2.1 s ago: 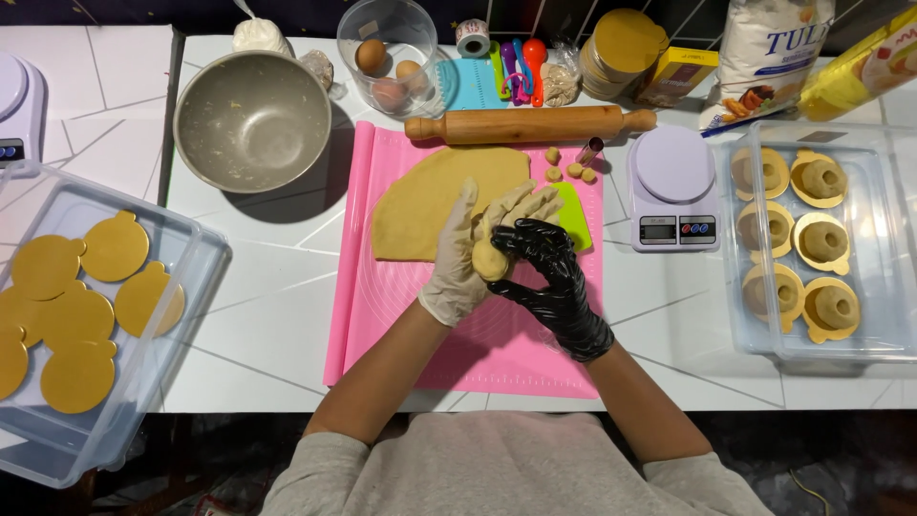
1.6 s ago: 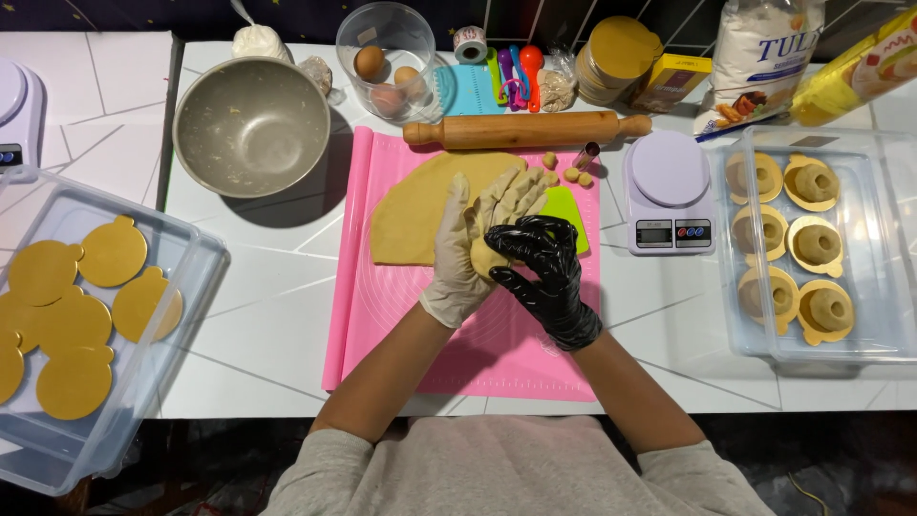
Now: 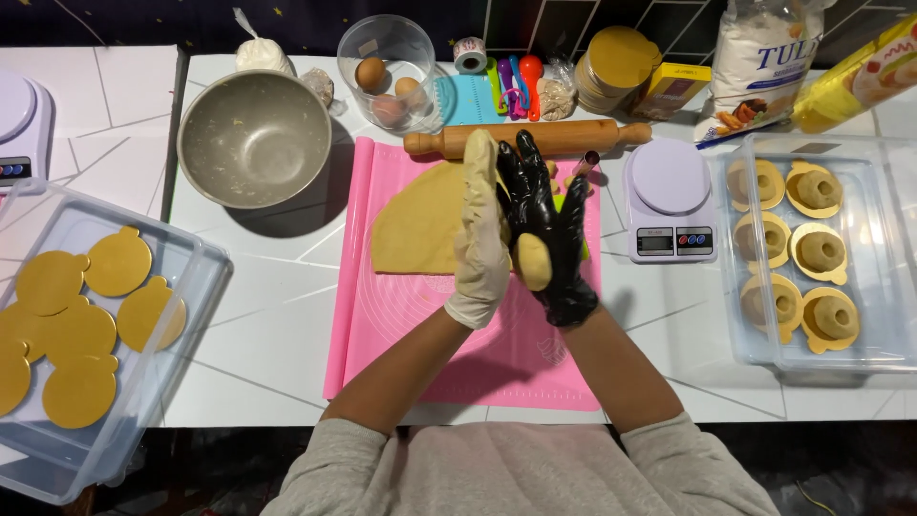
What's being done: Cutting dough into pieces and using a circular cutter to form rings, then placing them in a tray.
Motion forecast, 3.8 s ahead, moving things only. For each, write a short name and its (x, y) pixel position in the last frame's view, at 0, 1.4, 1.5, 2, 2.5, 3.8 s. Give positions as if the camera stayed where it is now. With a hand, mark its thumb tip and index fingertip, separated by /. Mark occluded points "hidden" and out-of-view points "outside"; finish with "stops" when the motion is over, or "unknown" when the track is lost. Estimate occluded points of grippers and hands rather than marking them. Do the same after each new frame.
small round piece of dough: (533, 261) (489, 256) (492, 262) (492, 261) (507, 257) (493, 262)
left hand: (467, 225)/(490, 185) (455, 172)/(503, 151) (460, 173)/(504, 154) (467, 160)/(494, 152) (478, 187)/(467, 171) (464, 183)/(507, 170)
right hand: (547, 196)/(539, 169) (506, 222)/(499, 195) (506, 223)/(497, 197) (502, 214)/(484, 195) (508, 210)/(501, 187) (505, 183)/(522, 150)

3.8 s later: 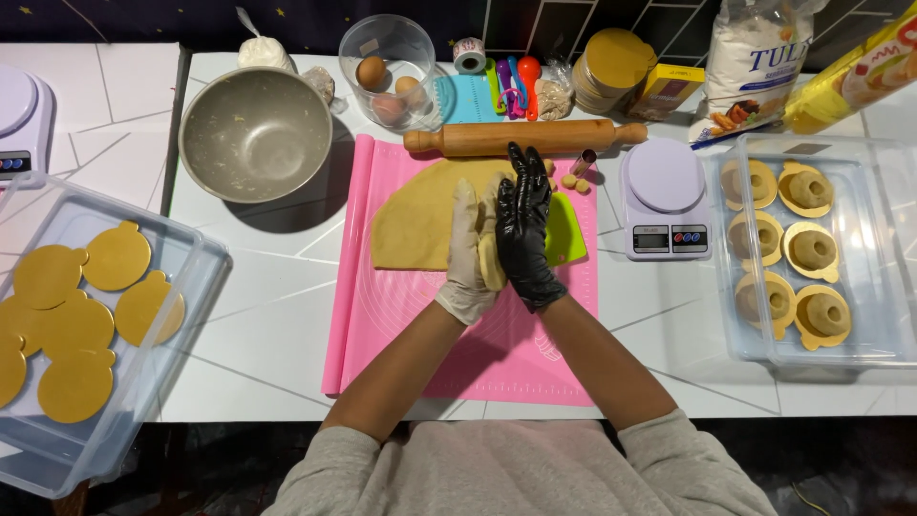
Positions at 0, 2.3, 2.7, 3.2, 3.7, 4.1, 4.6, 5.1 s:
left hand: (460, 183)/(503, 169) (457, 195)/(465, 178) (451, 190)/(473, 176) (467, 179)/(477, 171) (462, 186)/(503, 183) (451, 181)/(501, 178) (472, 183)/(489, 167) (466, 186)/(488, 175)
right hand: (501, 183)/(517, 150) (473, 234)/(492, 186) (486, 222)/(494, 180) (497, 206)/(487, 183) (508, 216)/(501, 192) (483, 198)/(491, 163) (517, 191)/(509, 166) (519, 205)/(519, 175)

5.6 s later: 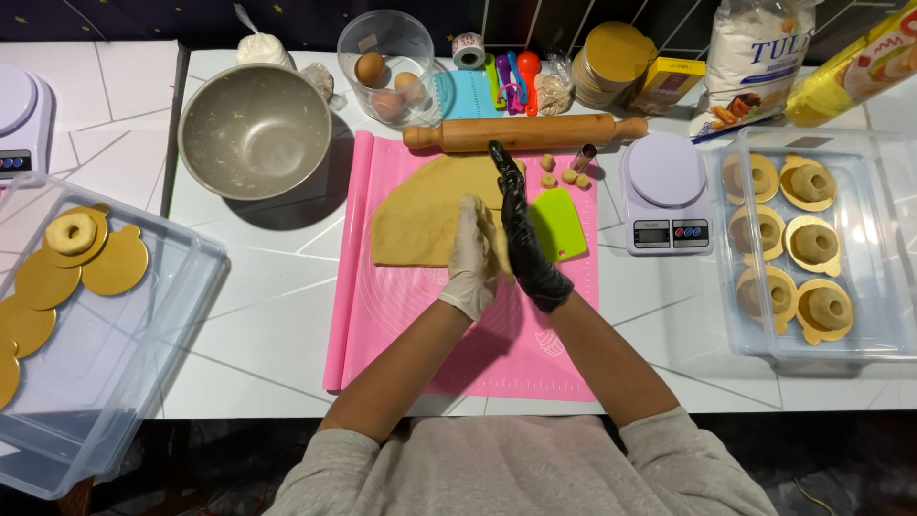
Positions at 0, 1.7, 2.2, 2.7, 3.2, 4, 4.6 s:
small round piece of dough: (502, 254) (492, 264) (496, 266) (485, 256) (488, 258) (479, 252) (501, 233)
left hand: (457, 192)/(475, 188) (457, 213)/(461, 181) (447, 201)/(475, 179) (460, 203)/(492, 177) (469, 180)/(496, 163) (442, 192)/(491, 189) (490, 205)/(488, 207)
right hand: (506, 210)/(510, 170) (492, 213)/(489, 177) (502, 232)/(498, 210) (494, 225)/(490, 199) (482, 223)/(479, 195) (461, 231)/(458, 203) (516, 220)/(518, 209)

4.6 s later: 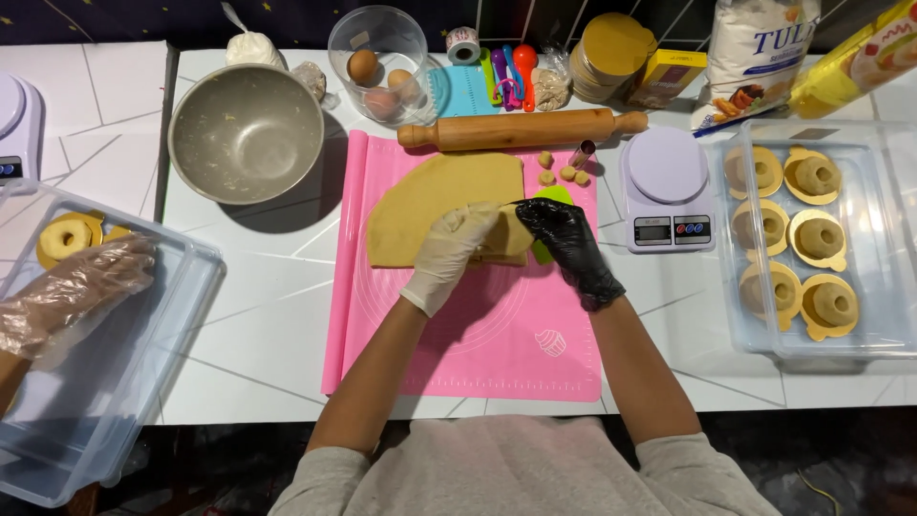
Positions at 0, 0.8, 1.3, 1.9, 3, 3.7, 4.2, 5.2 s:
left hand: (490, 201)/(488, 203) (489, 213)/(488, 212) (482, 214)/(475, 208) (478, 208)/(474, 206) (480, 213)/(479, 208) (489, 218)/(484, 206) (488, 223)/(485, 209) (493, 207)/(486, 195)

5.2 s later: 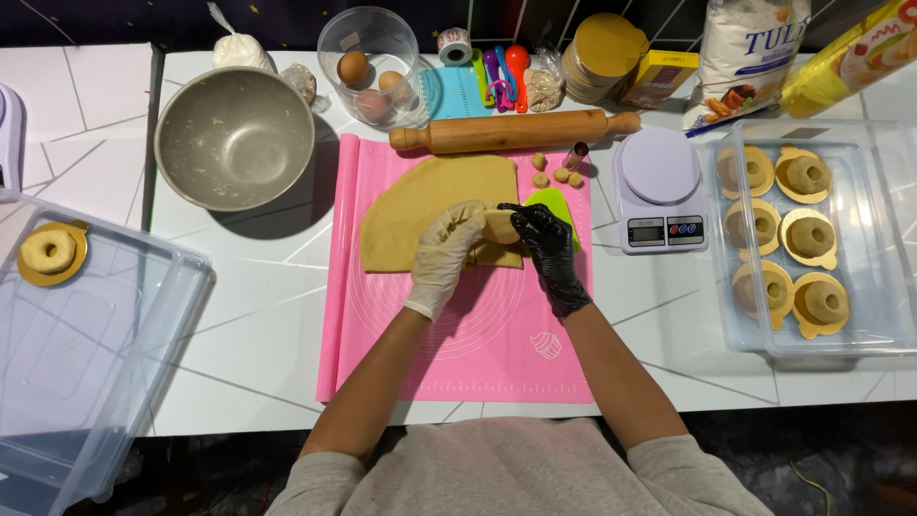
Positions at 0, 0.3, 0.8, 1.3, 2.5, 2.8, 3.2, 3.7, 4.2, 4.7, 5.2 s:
small round piece of dough: (500, 226) (497, 226) (492, 238) (497, 241) (490, 226) (492, 229) (491, 232) (494, 231) (490, 224) (495, 223) (473, 263)
left hand: (485, 211)/(479, 198) (478, 220)/(475, 211) (485, 227)/(482, 219) (492, 226)/(488, 222) (487, 229)/(476, 220) (486, 227)/(478, 221) (493, 226)/(482, 225) (482, 223)/(473, 223) (472, 216)/(467, 214) (472, 220)/(472, 214) (458, 192)/(510, 191)
right hand: (508, 217)/(510, 211) (505, 214)/(505, 202) (495, 223)/(494, 204) (501, 226)/(501, 216) (497, 220)/(503, 207) (502, 218)/(507, 204) (502, 222)/(508, 210) (505, 218)/(510, 207) (505, 220)/(510, 206) (514, 215)/(516, 204) (483, 227)/(484, 208)

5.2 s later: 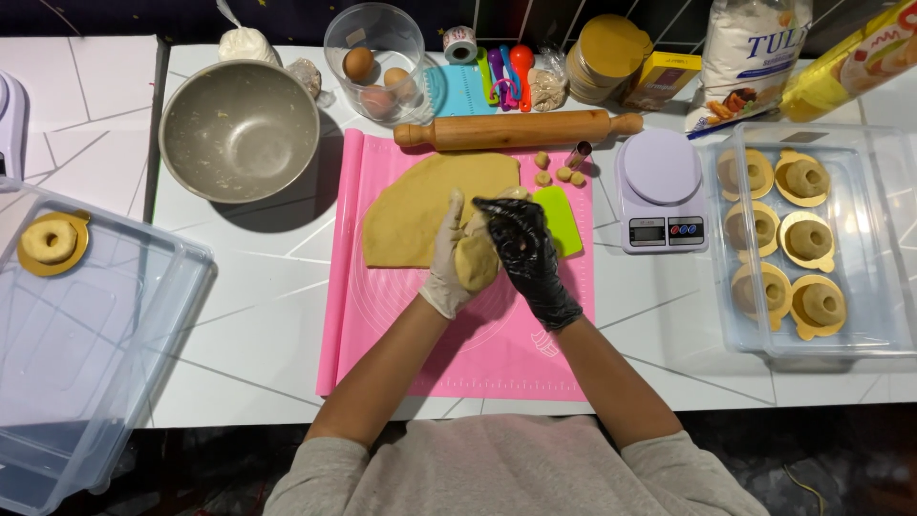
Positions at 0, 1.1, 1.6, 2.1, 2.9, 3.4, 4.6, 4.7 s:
small round piece of dough: (476, 258) (491, 258) (474, 256) (476, 250) (498, 237) (476, 211) stops
round gold cake board: (613, 46) (613, 46) (613, 46) (613, 46) (613, 46) (613, 46) (567, 141) (550, 167)
left hand: (462, 188)/(514, 187) (471, 197)/(471, 165) (432, 190)/(481, 172) (432, 186)/(482, 191) (500, 225)/(497, 217) (461, 204)/(462, 199) (453, 200)/(446, 191) (454, 198)/(448, 190)
right hand: (486, 222)/(487, 204) (489, 217)/(497, 186) (506, 215)/(497, 186) (475, 248)/(481, 218) (497, 215)/(502, 203) (587, 138)/(594, 124) (575, 161)/(580, 157) (557, 183)/(575, 178)

